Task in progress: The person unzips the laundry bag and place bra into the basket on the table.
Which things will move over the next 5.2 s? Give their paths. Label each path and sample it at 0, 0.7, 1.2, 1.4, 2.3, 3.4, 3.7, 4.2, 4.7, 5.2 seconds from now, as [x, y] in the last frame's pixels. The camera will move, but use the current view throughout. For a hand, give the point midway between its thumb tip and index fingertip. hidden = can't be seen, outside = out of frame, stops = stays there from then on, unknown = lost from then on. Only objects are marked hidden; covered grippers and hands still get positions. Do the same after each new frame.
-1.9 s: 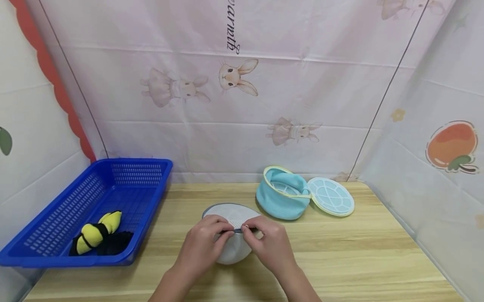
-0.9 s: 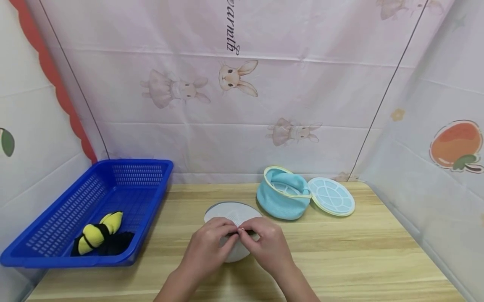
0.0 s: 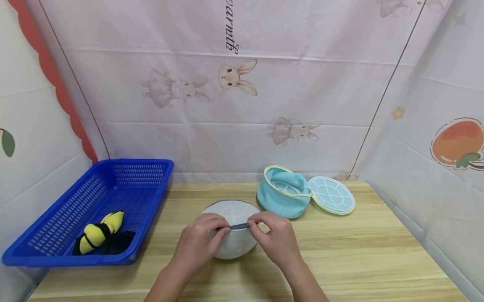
right hand: [246, 222] [234, 228] [237, 229] [241, 226] [234, 231] [238, 228] [240, 226] [240, 238] [237, 235] [237, 231]

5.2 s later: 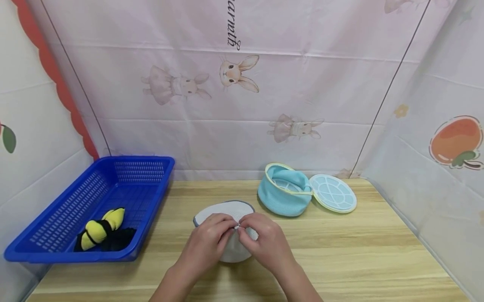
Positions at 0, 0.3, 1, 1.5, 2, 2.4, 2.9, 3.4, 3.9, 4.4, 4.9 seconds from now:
gray mesh laundry bag: [229, 232] [231, 233] [233, 233] [237, 235] [238, 236] [237, 238] [238, 240] [237, 243] stops
right hand: [237, 229] [235, 226] [240, 223] [237, 225] [237, 226] [242, 222] [241, 222] [237, 225] [245, 219] [239, 223] [238, 224]

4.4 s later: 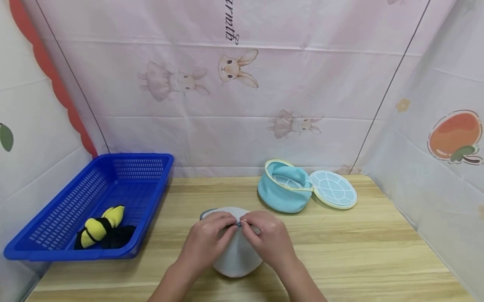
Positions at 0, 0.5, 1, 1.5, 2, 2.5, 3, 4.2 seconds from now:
left hand: [234, 226] [235, 225] [230, 223] [229, 221] [233, 224] [231, 223] [225, 217] [227, 221]

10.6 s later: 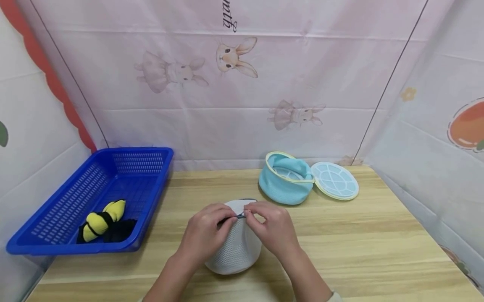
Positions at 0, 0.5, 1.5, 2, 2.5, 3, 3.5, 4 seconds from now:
gray mesh laundry bag: [234, 237] [235, 239] [233, 237] [244, 224] [238, 231] [234, 228] [230, 225] [228, 227]
left hand: [233, 218] [232, 223] [233, 224] [237, 228] [242, 244] [237, 234] stops
right hand: [242, 211] [244, 218] [249, 216] [263, 199] [251, 208] [251, 216] stops

